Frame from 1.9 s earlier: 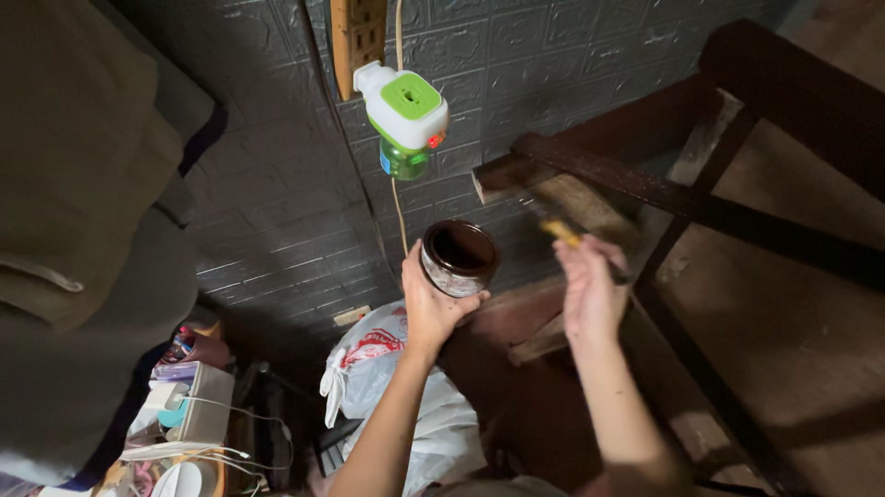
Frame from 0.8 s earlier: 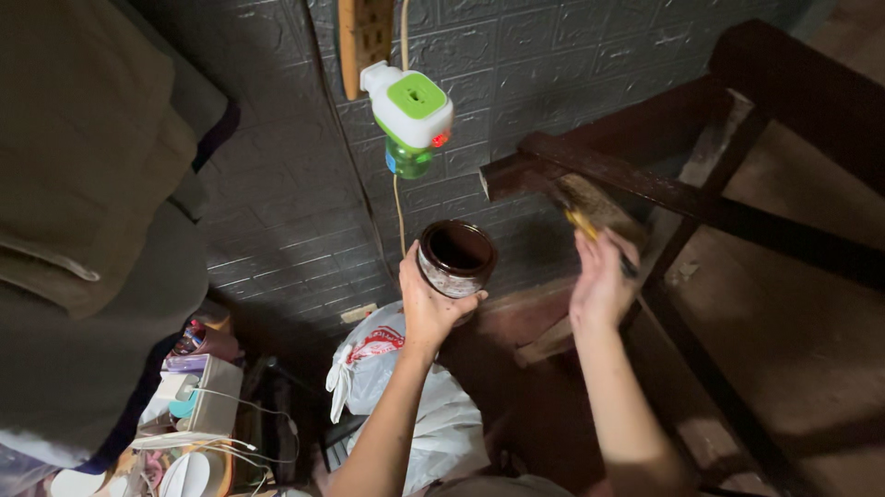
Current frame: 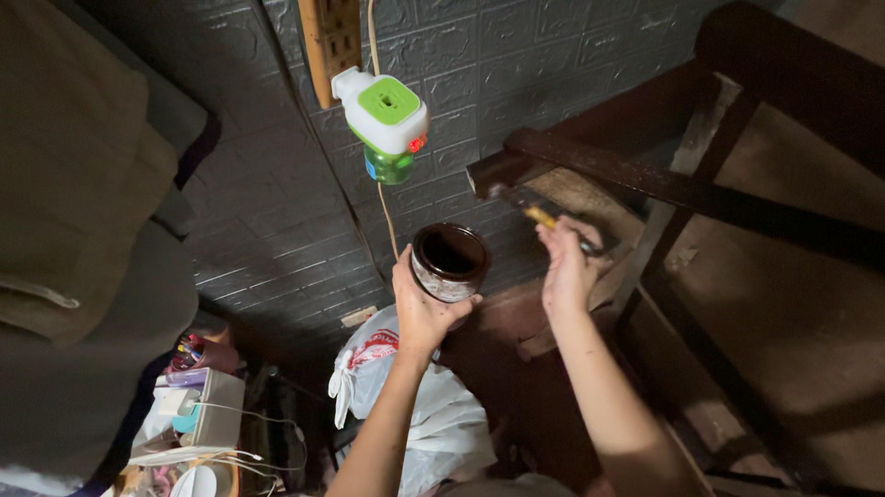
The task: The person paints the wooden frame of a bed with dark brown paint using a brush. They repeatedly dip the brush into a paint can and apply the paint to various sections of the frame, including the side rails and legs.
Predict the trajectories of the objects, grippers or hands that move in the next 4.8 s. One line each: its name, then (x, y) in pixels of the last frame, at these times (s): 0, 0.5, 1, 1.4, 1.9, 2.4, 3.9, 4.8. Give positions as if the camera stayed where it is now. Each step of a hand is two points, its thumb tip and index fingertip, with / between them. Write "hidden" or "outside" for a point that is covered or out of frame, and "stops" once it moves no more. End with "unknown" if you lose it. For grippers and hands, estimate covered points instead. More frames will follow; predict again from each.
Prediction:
paintbrush with yellow and black handle: (539, 215) (539, 230) (647, 208) (541, 236) (601, 195) (606, 194) (546, 227) (628, 186)
left hand: (476, 298)/(410, 245) (478, 298)/(413, 245) (484, 291)/(422, 240) (486, 291)/(424, 239) (487, 287)/(424, 238) (486, 286)/(424, 238) (483, 291)/(418, 244) (493, 288)/(429, 241)
right hand: (561, 221)/(561, 219) (551, 250)/(556, 242) (660, 224)/(664, 211) (557, 255)/(557, 243) (623, 205)/(620, 201) (606, 215)/(614, 203) (571, 241)/(565, 232) (651, 202)/(655, 195)

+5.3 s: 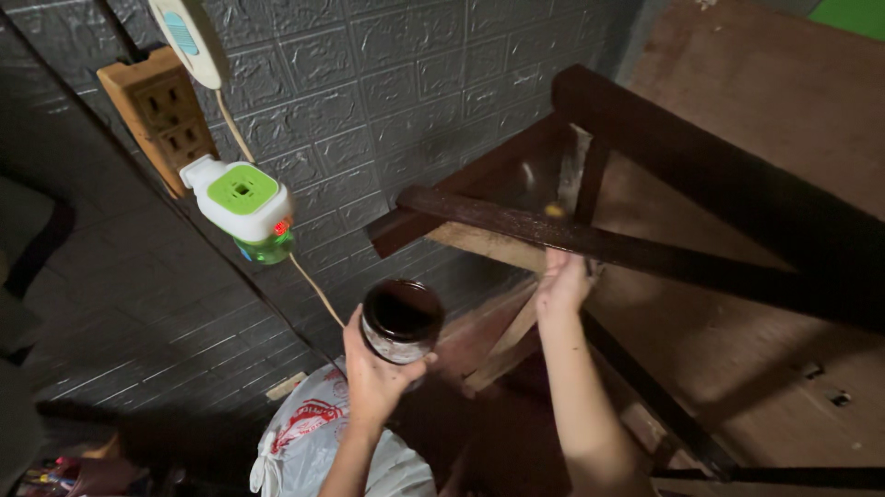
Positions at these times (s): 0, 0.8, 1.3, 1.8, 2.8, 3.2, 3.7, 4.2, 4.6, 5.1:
open can of dark brown paint: (401, 323) (479, 475) outside outside outside outside outside outside outside outside
paintbrush with yellow and black handle: (555, 211) (568, 482) outside outside outside outside outside outside outside outside
left hand: (433, 357)/(359, 307) outside/(442, 436) outside outside outside outside outside outside outside outside
right hand: (574, 239)/(572, 231) outside/(621, 489) outside outside outside outside outside outside outside outside

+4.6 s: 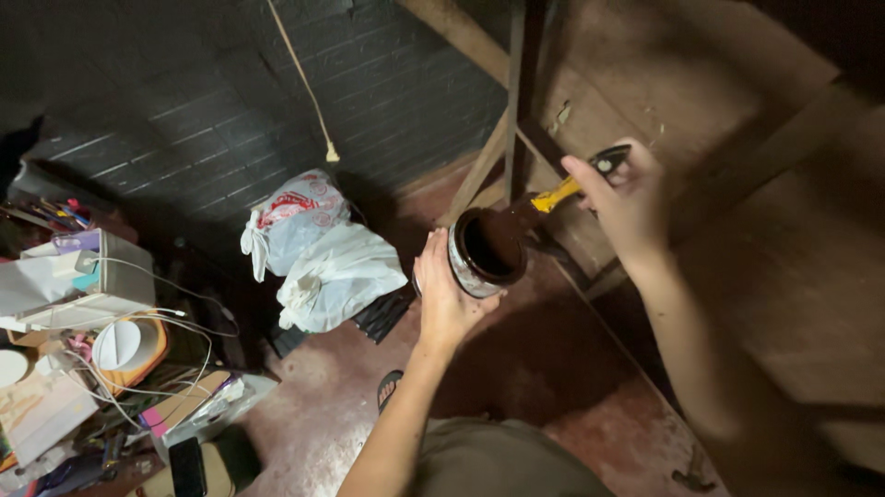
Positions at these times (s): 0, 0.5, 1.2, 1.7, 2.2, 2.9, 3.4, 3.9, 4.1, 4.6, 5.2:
open can of dark brown paint: (484, 253) (478, 192) (444, 48) outside outside outside outside outside outside outside outside
paintbrush with yellow and black handle: (552, 199) (556, 182) (536, 67) (559, 79) outside outside outside outside outside outside (528, 8)
left hand: (500, 294)/(442, 230) (508, 230)/(433, 168) (463, 96)/(409, 17) (475, 36)/outside (481, 4)/outside (468, 7)/outside (468, 0)/outside outside (467, 4)/outside (461, 4)/outside (462, 6)/outside
right hand: (570, 162)/(594, 173) (592, 184)/(598, 173) (577, 75)/(588, 67) (564, 110)/(568, 98) outside outside outside outside outside outside outside

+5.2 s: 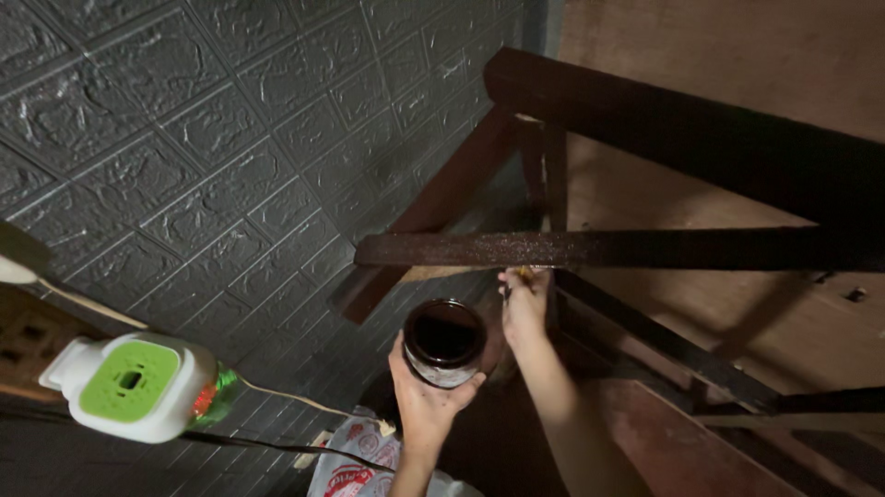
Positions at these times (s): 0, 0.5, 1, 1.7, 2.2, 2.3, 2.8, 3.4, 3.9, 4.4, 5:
open can of dark brown paint: (444, 344) (449, 346) (450, 352) (449, 358) (445, 358) (445, 357) (441, 352) (443, 353) (444, 361) (447, 363) (455, 394)
paintbrush with yellow and black handle: (524, 273) (523, 218) (518, 210) (528, 225) (531, 224) (526, 274) (530, 231) (521, 288) (533, 273) (523, 206) (632, 328)
left hand: (481, 377)/(402, 332) (484, 380)/(407, 333) (486, 385)/(407, 338) (486, 393)/(404, 346) (482, 390)/(403, 345) (481, 390)/(402, 345) (478, 384)/(400, 341) (477, 387)/(399, 342) (481, 393)/(403, 348) (486, 394)/(403, 349) (498, 430)/(411, 376)
right hand: (507, 271)/(525, 256) (508, 268)/(525, 252) (509, 256)/(520, 243) (531, 259)/(541, 248) (523, 262)/(531, 248) (527, 271)/(534, 260) (520, 249)/(523, 240) (517, 285)/(530, 277) (524, 276)/(534, 268) (518, 245)/(524, 226) (650, 353)/(648, 337)

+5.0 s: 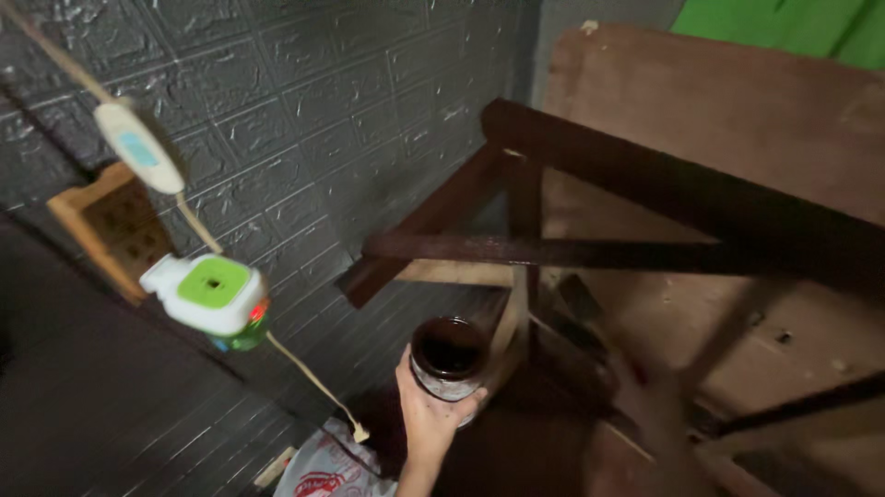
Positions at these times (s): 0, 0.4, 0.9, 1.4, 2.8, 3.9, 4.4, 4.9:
open can of dark brown paint: (448, 360) (450, 433) (461, 466) (467, 435) (468, 437) outside (569, 481) (564, 449)
paintbrush with yellow and black handle: (599, 333) (786, 403) (580, 155) (512, 154) (521, 154) (734, 473) (653, 442) (616, 418)
left hand: (482, 391)/(412, 344) (490, 470)/(410, 414) outside/(415, 445) (515, 464)/(418, 425) (511, 465)/(420, 425) outside/(486, 475) outside/(534, 472) (588, 471)/(540, 438)
right hand: (613, 353)/(613, 342) (847, 461)/(839, 451) (613, 134)/(612, 127) (500, 158)/(501, 146) (513, 156)/(514, 147) (812, 450)/(794, 471) (709, 456)/(698, 444) (663, 419)/(648, 417)

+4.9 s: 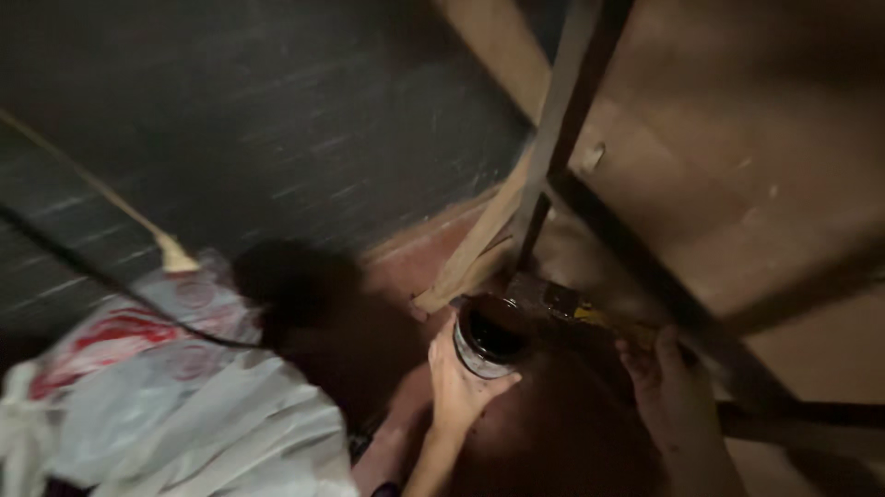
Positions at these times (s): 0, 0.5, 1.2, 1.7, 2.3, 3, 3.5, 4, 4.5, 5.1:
open can of dark brown paint: (488, 338) (487, 322) (492, 333) (488, 332) (485, 329) (483, 328) (481, 327) (494, 332) (493, 331) (480, 309)
paintbrush with yellow and black handle: (586, 313) (535, 313) (508, 327) (497, 330) (521, 308) (533, 308) (539, 303) (538, 311) (550, 306) (544, 303)
left hand: (516, 380)/(456, 314) (501, 356)/(470, 300) (507, 365)/(470, 310) (499, 366)/(466, 311) (496, 363)/(460, 309) (493, 360)/(456, 307) (493, 359)/(455, 307) (503, 365)/(467, 307) (504, 364)/(468, 308) (502, 340)/(458, 291)
right hand: (667, 327)/(641, 322) (566, 313)/(566, 304) (510, 327)/(513, 310) (499, 328)/(503, 311) (535, 290)/(536, 286) (548, 288)/(552, 282) (560, 284)/(563, 280) (551, 284)/(571, 294) (569, 277)/(588, 292) (568, 289)/(580, 289)

